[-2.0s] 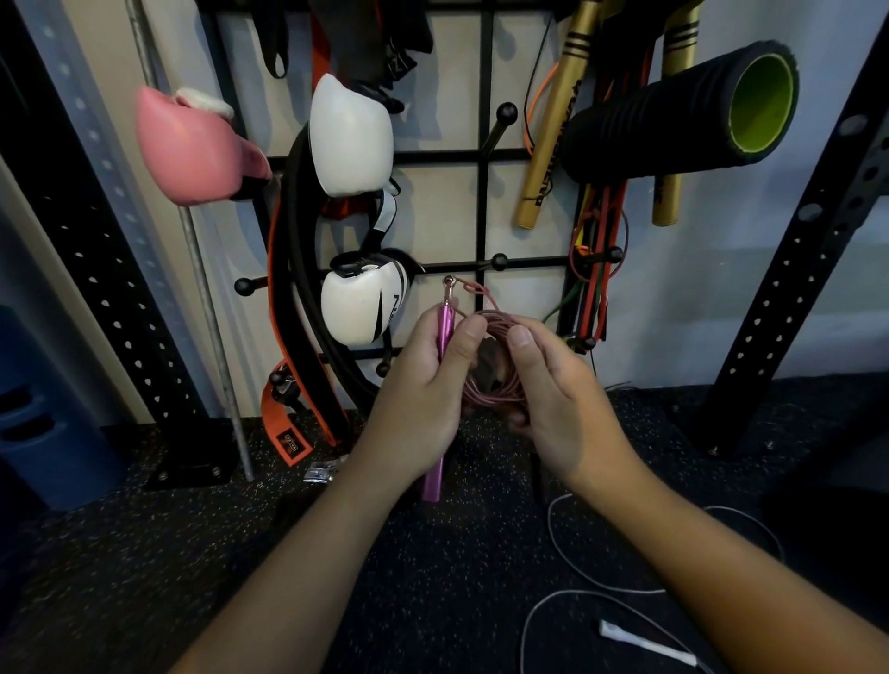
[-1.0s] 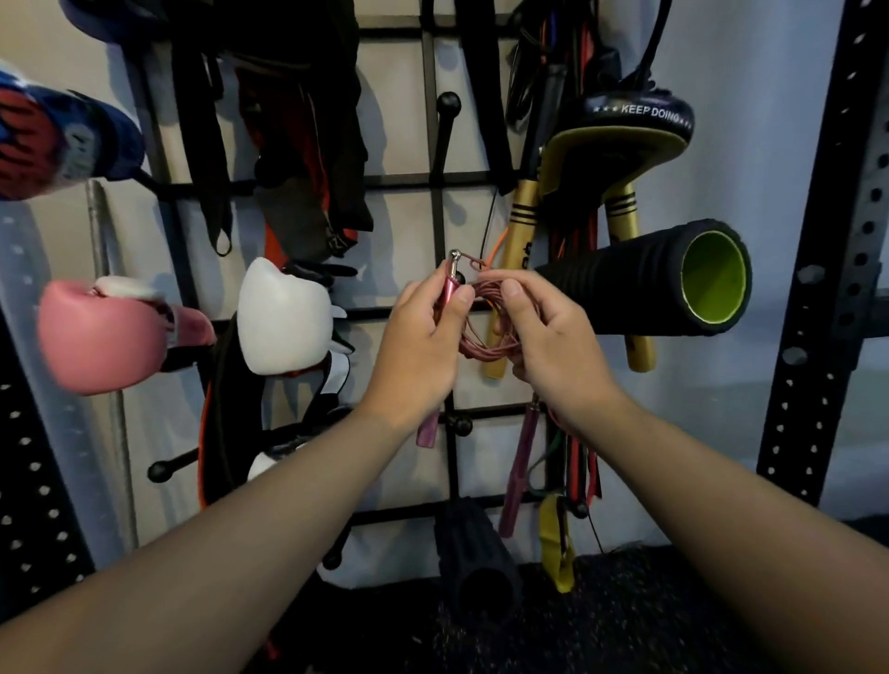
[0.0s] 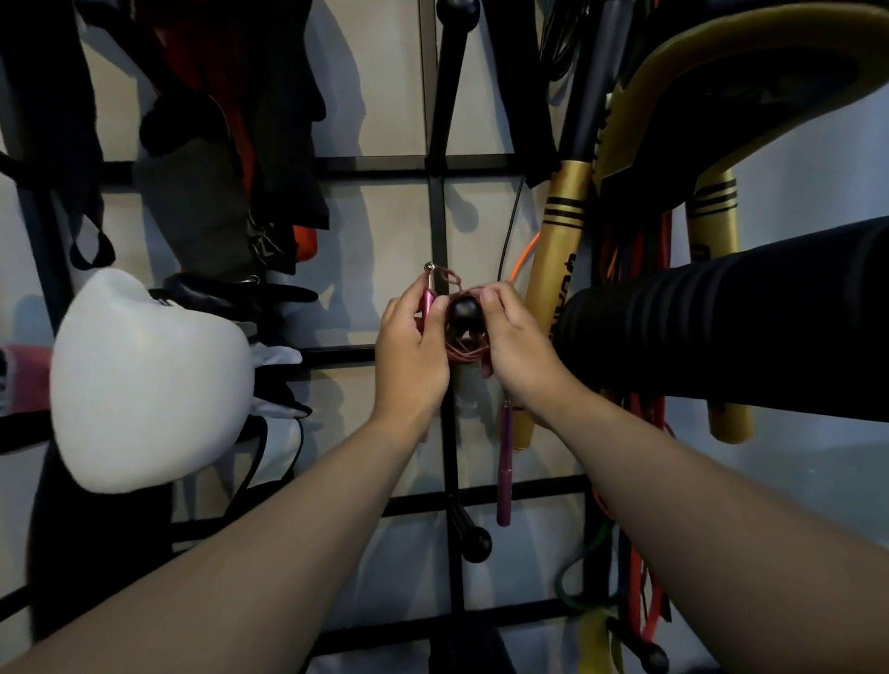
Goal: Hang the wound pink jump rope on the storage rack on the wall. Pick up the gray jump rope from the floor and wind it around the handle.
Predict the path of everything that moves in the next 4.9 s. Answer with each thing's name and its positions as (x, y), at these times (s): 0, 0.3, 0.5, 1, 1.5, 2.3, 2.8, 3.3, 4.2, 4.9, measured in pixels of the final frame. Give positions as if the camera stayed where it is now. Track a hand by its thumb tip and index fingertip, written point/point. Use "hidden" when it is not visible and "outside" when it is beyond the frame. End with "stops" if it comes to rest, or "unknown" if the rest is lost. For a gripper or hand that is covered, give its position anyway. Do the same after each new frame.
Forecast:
pink jump rope: (465, 347) (460, 356) (455, 359) (449, 359) (450, 360) (446, 367) stops
left hand: (439, 296)/(437, 272) (438, 311)/(431, 296) (433, 327)/(428, 315) (432, 342)/(426, 329) (430, 367)/(425, 344) unknown
right hand: (487, 290)/(464, 302) (464, 306)/(451, 323) (466, 322)/(456, 337) (463, 357)/(470, 357) (511, 361)/(499, 357) unknown

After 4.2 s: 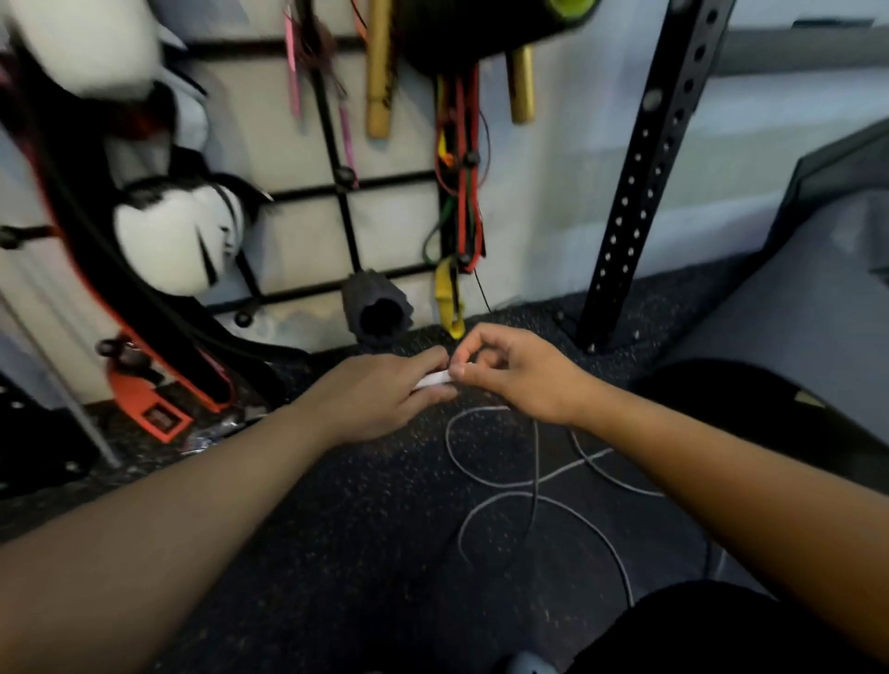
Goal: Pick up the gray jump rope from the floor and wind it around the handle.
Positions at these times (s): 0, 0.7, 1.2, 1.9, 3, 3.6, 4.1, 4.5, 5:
gray jump rope with white handle: (479, 403) (24, 40) outside hidden outside hidden hidden hidden hidden
left hand: (448, 385)/(436, 372) (292, 196)/(309, 198) (132, 174)/(153, 183) (319, 291)/(315, 264) (197, 182)/(187, 152) (285, 216)/(311, 276) (33, 152)/(123, 185) (192, 198)/(233, 212) (298, 336)/(305, 227)
right hand: (452, 364)/(457, 366) (390, 228)/(371, 244) (294, 253)/(265, 247) (308, 231)/(303, 237) (309, 235)/(333, 284) (326, 207)/(320, 275) (299, 239)/(298, 287) (294, 217)/(307, 249) (311, 309)/(320, 308)

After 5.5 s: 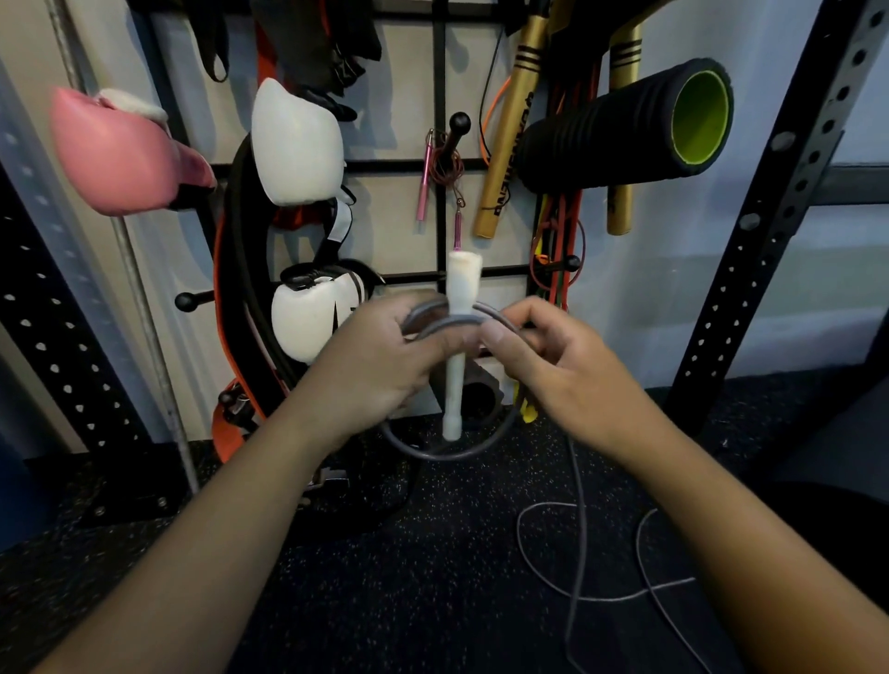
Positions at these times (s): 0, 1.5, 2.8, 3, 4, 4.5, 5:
gray jump rope with white handle: (457, 375) (439, 439) (439, 320) (454, 316) (438, 490) (432, 498) (462, 403)
left hand: (473, 333)/(467, 341) (487, 434)/(486, 375) (372, 294)/(413, 330) (418, 308)/(437, 325) (506, 486)/(496, 423) (497, 480)/(474, 451) (466, 348)/(465, 351)
right hand: (486, 330)/(482, 339) (464, 387)/(461, 428) (475, 358)/(436, 377) (463, 358)/(458, 378) (460, 429)/(501, 408) (437, 408)/(482, 392) (528, 303)/(488, 380)

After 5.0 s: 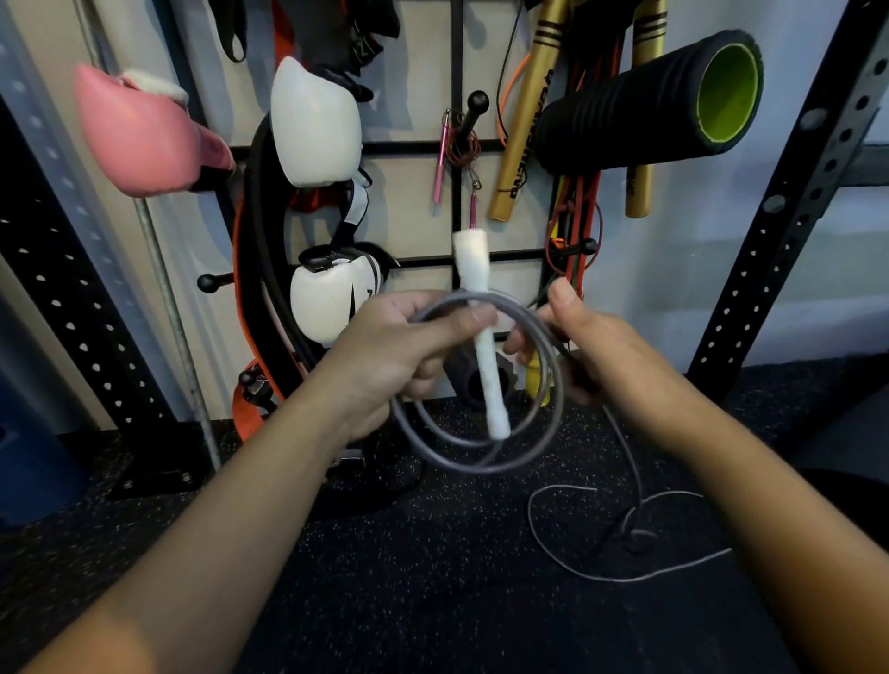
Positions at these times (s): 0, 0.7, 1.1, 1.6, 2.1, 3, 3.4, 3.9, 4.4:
gray jump rope with white handle: (483, 378) (490, 329) (480, 436) (456, 408) (469, 330) (468, 361) (460, 452) (461, 454) (469, 294)
left hand: (488, 324)/(486, 329) (448, 282)/(438, 290) (523, 474)/(530, 384) (492, 338)/(490, 367) (397, 230)/(412, 294) (452, 327)/(441, 252) (515, 462)/(507, 396) (515, 455)/(499, 430) (415, 231)/(429, 259)
right hand: (551, 279)/(509, 356) (522, 314)/(492, 347) (474, 417)/(480, 430) (526, 334)/(519, 370) (563, 312)/(541, 363) (519, 363)/(528, 371) (489, 419)/(508, 407) (476, 407)/(492, 371) (577, 277)/(502, 348)

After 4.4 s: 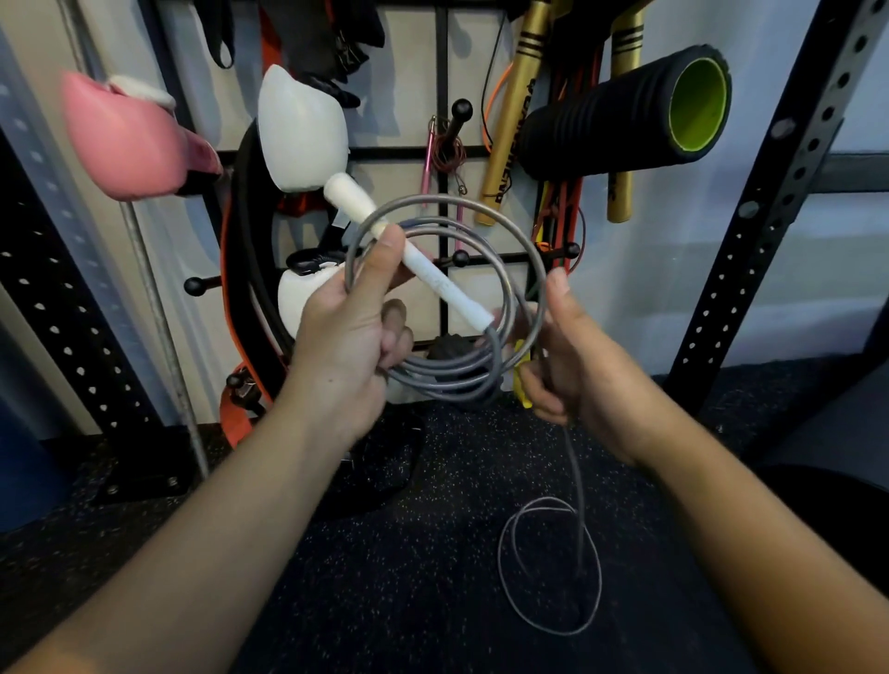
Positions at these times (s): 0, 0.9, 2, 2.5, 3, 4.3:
gray jump rope with white handle: (447, 295) (449, 425) (408, 279) (428, 281) (440, 406) (457, 434)
left hand: (395, 235)/(410, 261) (501, 415)/(487, 388) (328, 237)/(363, 292) (402, 266)/(419, 301) (462, 413)/(468, 302) (506, 427)/(489, 392)
right hand: (547, 279)/(481, 347) (443, 348)/(473, 403) (510, 314)/(416, 341) (465, 324)/(462, 332) (481, 389)/(498, 396) (468, 362)/(494, 349)

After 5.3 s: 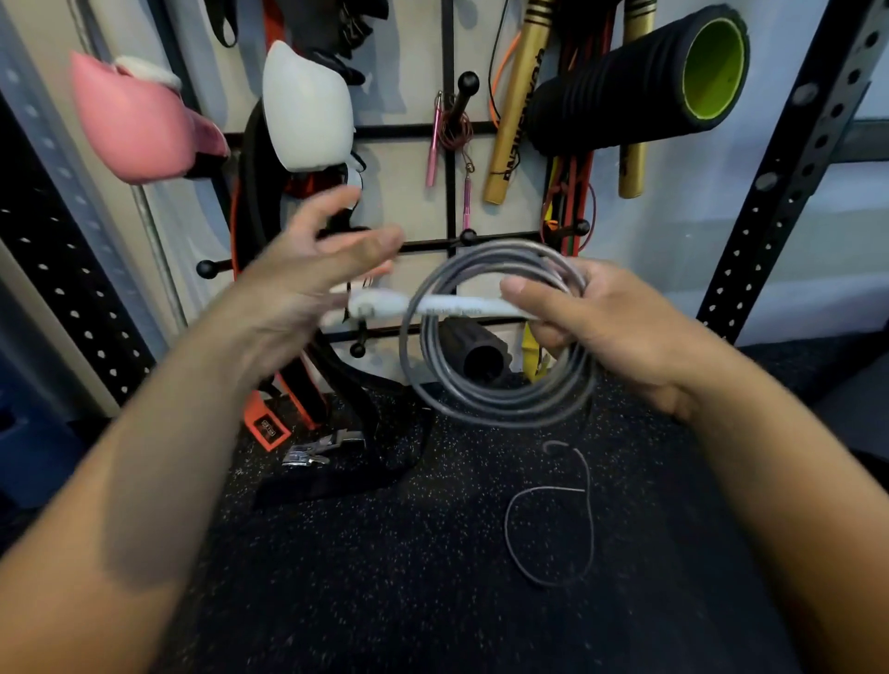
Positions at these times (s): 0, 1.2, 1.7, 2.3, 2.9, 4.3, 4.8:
gray jump rope with white handle: (493, 327) (452, 263) (451, 259) (448, 416) (450, 422) (494, 352) (471, 431)
left hand: (410, 239)/(375, 190) (391, 216)/(405, 277) (431, 251)/(428, 263) (494, 431)/(508, 317) (504, 415)/(492, 387) (454, 322)/(420, 166) (508, 406)/(505, 388)
right hand: (504, 291)/(515, 317) (558, 278)/(450, 322) (476, 297)/(471, 320) (475, 369)/(491, 373) (461, 372)/(486, 352) (493, 325)/(526, 360) (449, 333)/(473, 325)

